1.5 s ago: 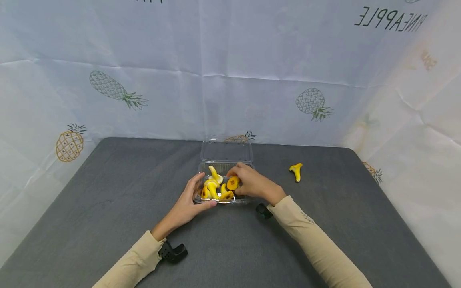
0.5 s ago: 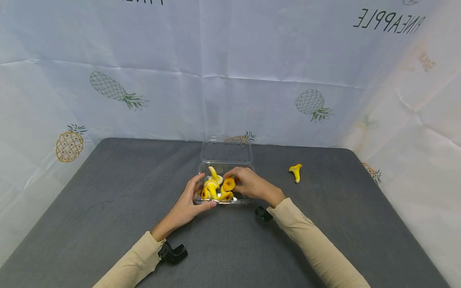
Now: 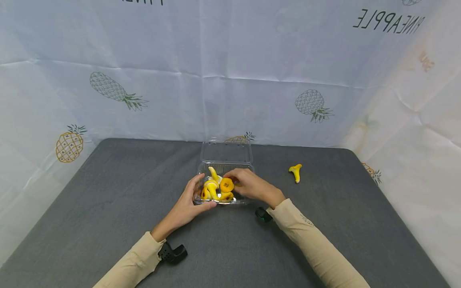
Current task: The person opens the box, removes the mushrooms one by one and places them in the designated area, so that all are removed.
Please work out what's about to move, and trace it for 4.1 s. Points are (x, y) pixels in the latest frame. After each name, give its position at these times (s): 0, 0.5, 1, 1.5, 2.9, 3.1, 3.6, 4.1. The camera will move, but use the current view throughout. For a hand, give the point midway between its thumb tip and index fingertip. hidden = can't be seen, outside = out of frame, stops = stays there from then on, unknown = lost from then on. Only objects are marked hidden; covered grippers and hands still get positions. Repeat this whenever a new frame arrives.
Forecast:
yellow chanterelle mushroom: (228, 186) (229, 186) (229, 186) (236, 178) (283, 164) (290, 162) (300, 161) (307, 162)
right hand: (226, 185) (226, 187) (226, 188) (232, 179) (282, 163) (290, 162) (301, 159) (307, 160)

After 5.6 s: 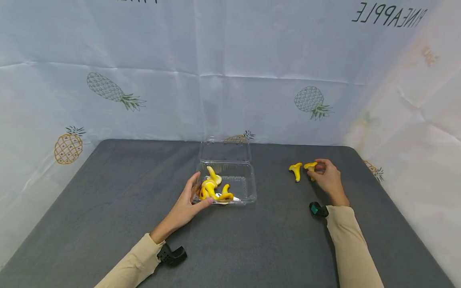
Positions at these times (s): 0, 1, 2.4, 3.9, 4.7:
right hand: (315, 167) (313, 166) (312, 164) (279, 171) (253, 179)

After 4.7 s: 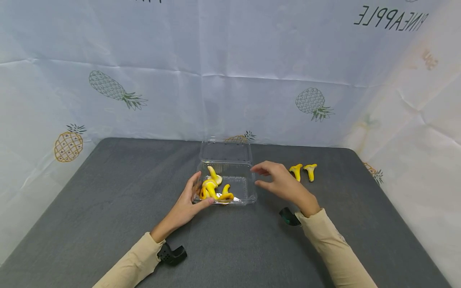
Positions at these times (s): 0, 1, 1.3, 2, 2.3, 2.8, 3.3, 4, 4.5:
right hand: (254, 179) (232, 194) (229, 195) (227, 200) (226, 201) (227, 200) (227, 192) (220, 195) (221, 196)

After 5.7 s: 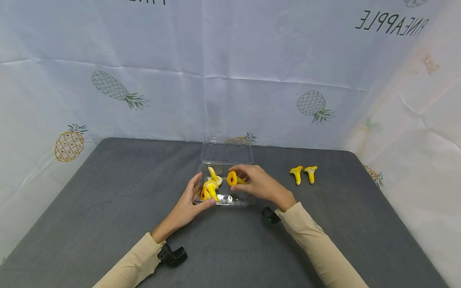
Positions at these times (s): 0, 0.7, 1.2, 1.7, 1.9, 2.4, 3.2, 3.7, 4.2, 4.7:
yellow chanterelle mushroom: (235, 179) (245, 174) (254, 173) (272, 172) (278, 172) (293, 171) (313, 171) (322, 170) (318, 178) (321, 178)
right hand: (229, 182) (240, 176) (250, 175) (267, 173) (275, 172) (290, 171) (311, 171) (322, 170) (326, 173) (324, 178)

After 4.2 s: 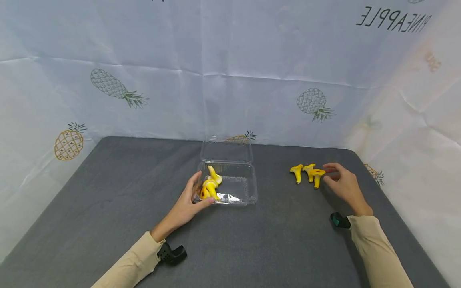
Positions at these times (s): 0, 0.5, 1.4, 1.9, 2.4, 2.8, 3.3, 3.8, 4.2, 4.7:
yellow chanterelle mushroom: (318, 177) (321, 177) (326, 171) stops
right hand: (326, 172) (324, 177) (331, 171) (330, 169) (317, 169) (308, 171) (293, 171) (275, 173) (263, 176) (247, 179)

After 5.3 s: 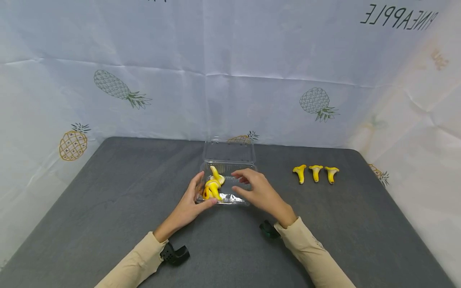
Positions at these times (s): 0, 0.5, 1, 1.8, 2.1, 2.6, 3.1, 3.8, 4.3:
yellow chanterelle mushroom: (214, 188) (214, 188) (214, 188) (215, 187) (217, 185) (224, 184) (224, 184) (233, 179) (246, 175)
right hand: (232, 184) (221, 186) (215, 186) (214, 189) (217, 187) (219, 188) (217, 187) (227, 181) (240, 177)

